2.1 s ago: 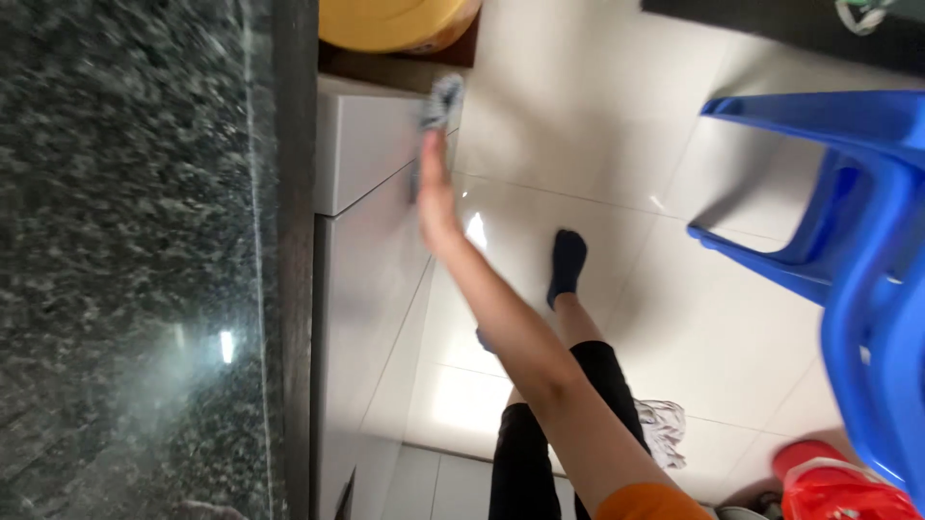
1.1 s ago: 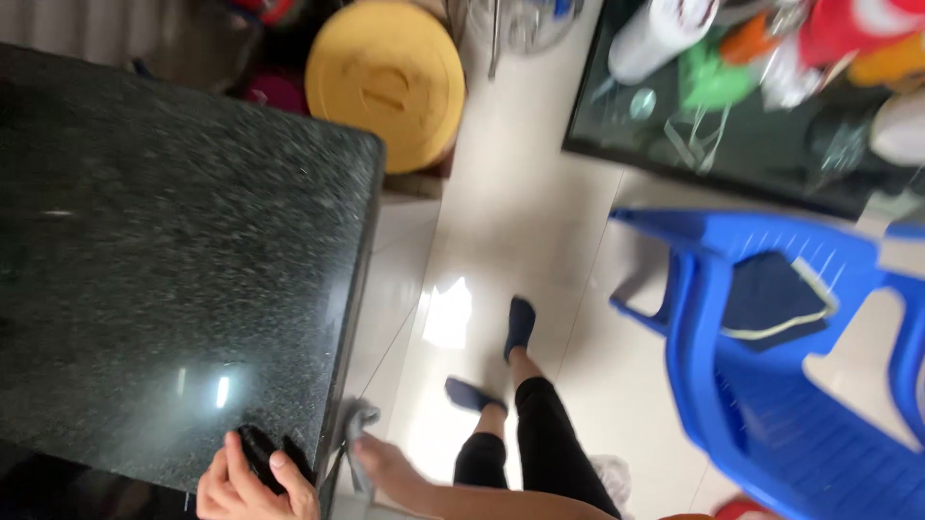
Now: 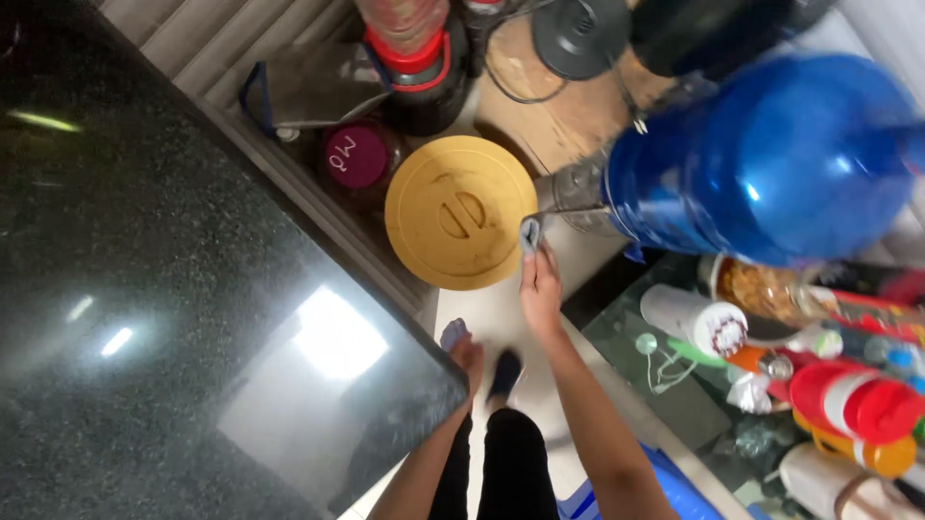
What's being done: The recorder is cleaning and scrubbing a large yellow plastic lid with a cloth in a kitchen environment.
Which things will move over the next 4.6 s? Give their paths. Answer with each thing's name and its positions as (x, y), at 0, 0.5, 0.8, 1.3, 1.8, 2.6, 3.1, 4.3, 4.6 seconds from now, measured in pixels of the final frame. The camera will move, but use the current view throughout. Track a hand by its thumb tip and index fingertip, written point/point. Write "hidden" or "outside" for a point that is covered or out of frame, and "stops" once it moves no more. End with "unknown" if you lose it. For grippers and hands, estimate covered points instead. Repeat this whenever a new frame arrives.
grey cleaning cloth: (530, 234) (510, 209) (477, 179) (501, 188) (486, 246) (521, 185) (521, 195) (485, 157) (533, 203)
left hand: (491, 358)/(484, 343) (480, 274)/(457, 282) (483, 282)/(462, 284) (484, 284)/(472, 290) (482, 274)/(464, 277) (483, 276)/(465, 277) (481, 277)/(465, 279) (484, 285)/(460, 286) (479, 275)/(458, 277)
right hand: (528, 261)/(531, 247) (506, 232)/(504, 204) (473, 196)/(474, 175) (506, 200)/(495, 189) (507, 238)/(502, 226) (529, 213)/(527, 198) (525, 223)/(526, 212) (498, 184)/(488, 164) (530, 211)/(532, 202)

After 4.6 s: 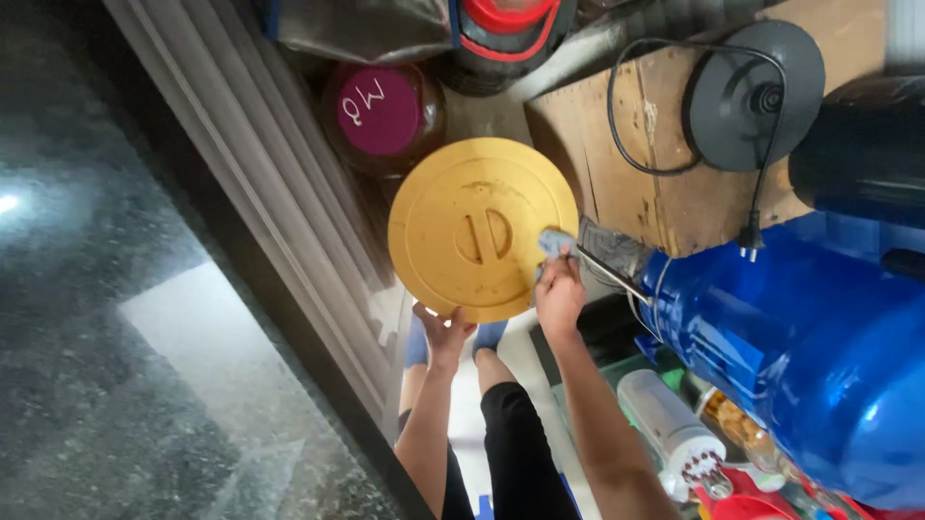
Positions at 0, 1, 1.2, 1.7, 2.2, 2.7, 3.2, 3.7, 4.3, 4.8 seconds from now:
grey cleaning cloth: (555, 246) (404, 175) (412, 283) (430, 206) (437, 211) (433, 259) (478, 276) (484, 259) stops
left hand: (461, 307)/(432, 295) (471, 309)/(442, 298) (476, 308)/(457, 293) (471, 299)/(442, 286) (471, 295)/(444, 286) (473, 304)/(442, 287) (471, 300)/(437, 280) (467, 295)/(440, 279) (461, 299)/(436, 278) (462, 292)/(437, 271)
right hand: (549, 255)/(554, 243) (409, 223)/(412, 212) (422, 285)/(411, 268) (439, 225)/(444, 198) (450, 221)/(455, 206) (430, 262)/(434, 241) (472, 300)/(470, 284) (475, 287)/(480, 265) (487, 287)/(484, 272) (488, 275)/(487, 254)

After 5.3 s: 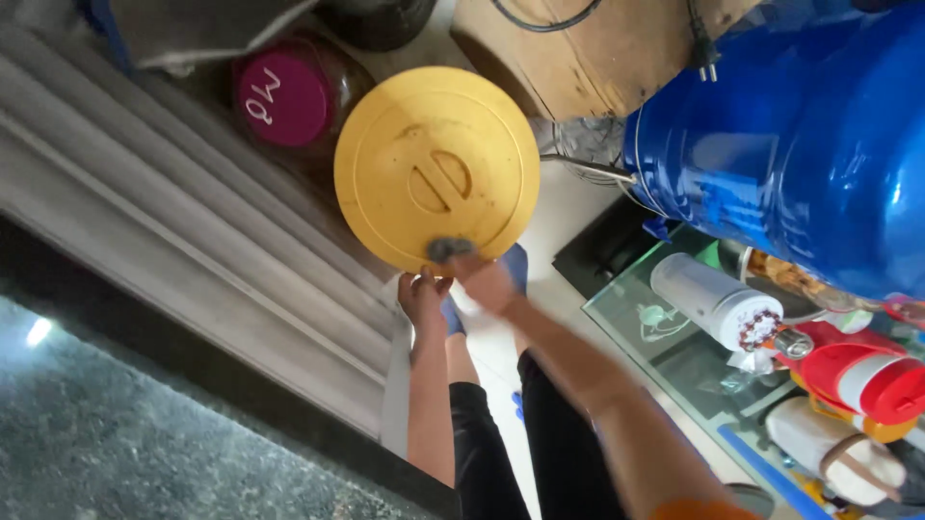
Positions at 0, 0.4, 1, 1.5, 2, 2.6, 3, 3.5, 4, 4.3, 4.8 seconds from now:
grey cleaning cloth: (448, 250) (459, 231) (434, 259) (465, 132) (421, 140) (366, 172) (488, 171) (364, 183) (475, 239) (470, 160) (459, 171)
left hand: (425, 265)/(422, 263) (419, 269)/(420, 264) (396, 270)/(406, 253) (433, 265)/(389, 268) (436, 270)/(396, 272) (443, 266)/(412, 265) (441, 269)/(408, 270) (444, 268)/(422, 264) (439, 267)/(425, 266) (439, 268)/(411, 269) (441, 267)/(428, 266)
right hand: (464, 255)/(470, 249) (460, 254)/(461, 240) (449, 290)/(446, 278) (455, 141)/(456, 132) (441, 170)/(427, 151) (384, 192)/(371, 169) (488, 179)/(486, 163) (381, 199)/(367, 178) (484, 237)/(482, 219) (471, 194)/(474, 179) (463, 196)/(467, 180)

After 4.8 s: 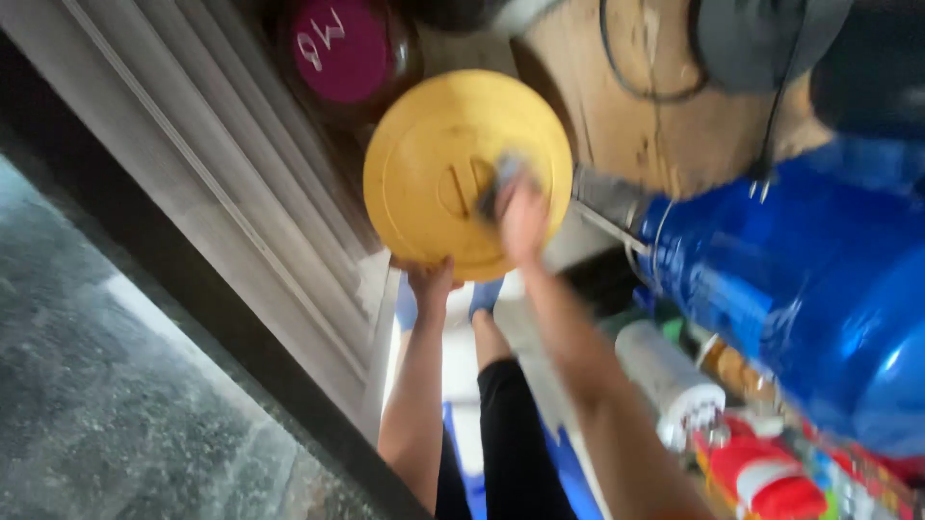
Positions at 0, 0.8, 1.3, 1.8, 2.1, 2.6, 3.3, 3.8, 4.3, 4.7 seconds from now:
grey cleaning cloth: (503, 181) (504, 227) (487, 215) (496, 189) (473, 219) (451, 191) (461, 187) (486, 155) (514, 134) (445, 119)
left hand: (450, 264)/(434, 259) (448, 265)/(417, 263) (449, 263)/(425, 258) (451, 256)/(425, 250) (449, 252)/(431, 246) (451, 253)/(408, 248) (461, 254)/(412, 247) (454, 253)/(420, 249) (453, 253)/(426, 248) (459, 250)/(420, 244)
right hand: (499, 206)/(508, 192) (502, 247)/(498, 214) (492, 237)/(495, 211) (481, 219)/(479, 189) (485, 208)/(491, 201) (448, 215)/(444, 199) (452, 221)/(451, 193) (479, 168)/(480, 150) (507, 178)/(503, 158) (436, 155)/(427, 138)

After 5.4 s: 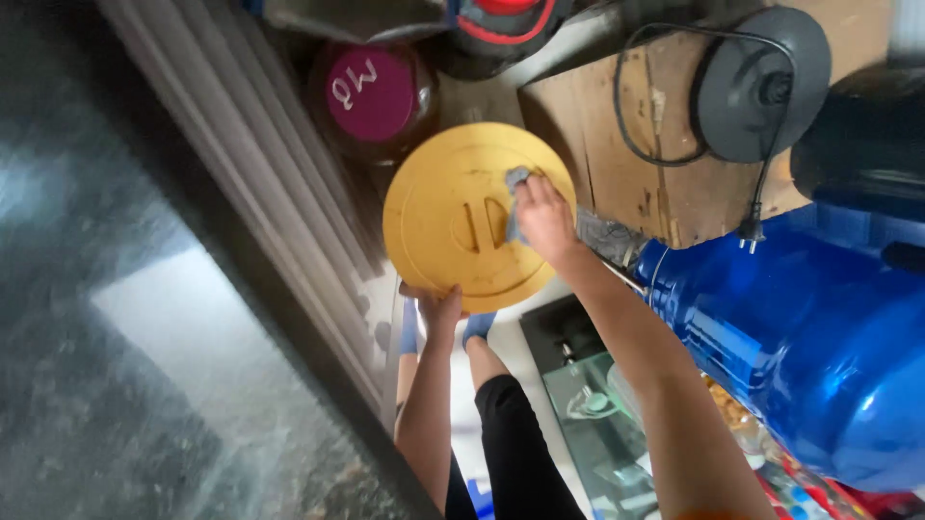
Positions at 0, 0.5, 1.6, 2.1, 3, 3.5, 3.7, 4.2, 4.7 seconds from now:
grey cleaning cloth: (517, 195) (521, 204) (484, 153) (551, 300) (404, 226) (415, 142) (392, 255) (510, 174) (431, 264)
left hand: (459, 284)/(438, 278) (460, 292)/(434, 277) (467, 302)/(424, 288) (461, 302)/(439, 295) (461, 302)/(421, 291) (459, 289)/(416, 281) (460, 288)/(425, 284) (455, 292)/(412, 282) (456, 285)/(416, 275)
right hand: (518, 205)/(508, 179) (525, 217)/(514, 190) (503, 160)/(497, 144) (562, 291)/(568, 279) (412, 247)/(395, 222) (419, 180)/(416, 162) (403, 274)/(390, 255) (516, 146)/(514, 150) (445, 269)/(429, 249)

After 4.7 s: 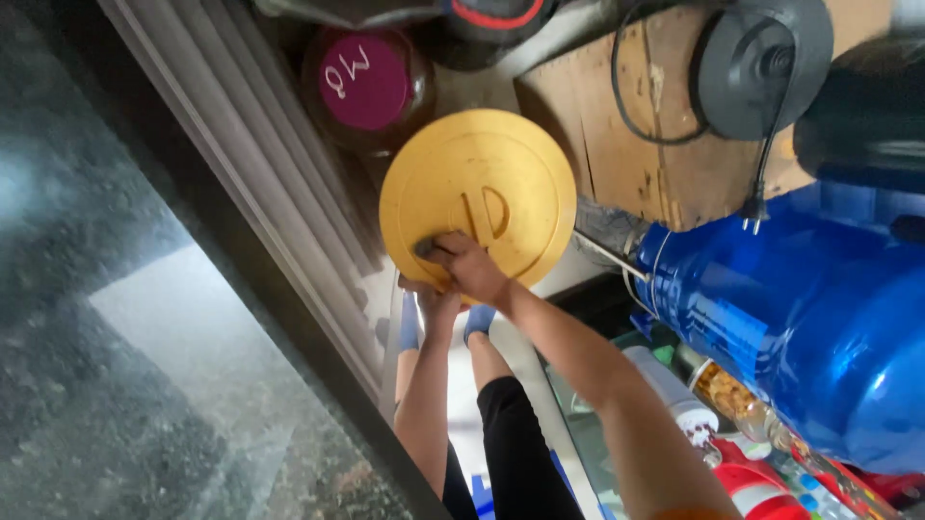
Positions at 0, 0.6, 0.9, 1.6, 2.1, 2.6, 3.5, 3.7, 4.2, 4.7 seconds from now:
grey cleaning cloth: (429, 248) (437, 256) (552, 214) (517, 213) (540, 260) (566, 215) (569, 196) (551, 244) (556, 252) (555, 244)
left hand: (458, 276)/(419, 267) (458, 288)/(418, 261) (455, 282)/(419, 258) (449, 269)/(412, 249) (497, 280)/(491, 246) (495, 274)/(495, 245) (491, 272)/(490, 242) (489, 272)/(486, 245) (485, 273)/(485, 245) (481, 275)/(484, 246)
right hand: (444, 255)/(428, 233) (453, 272)/(445, 251) (545, 229)/(541, 222) (529, 210)/(537, 195) (540, 267)/(550, 252) (573, 220)/(581, 202) (582, 200)/(587, 192) (568, 236)/(567, 232) (571, 239)/(571, 239) (569, 230)/(568, 230)

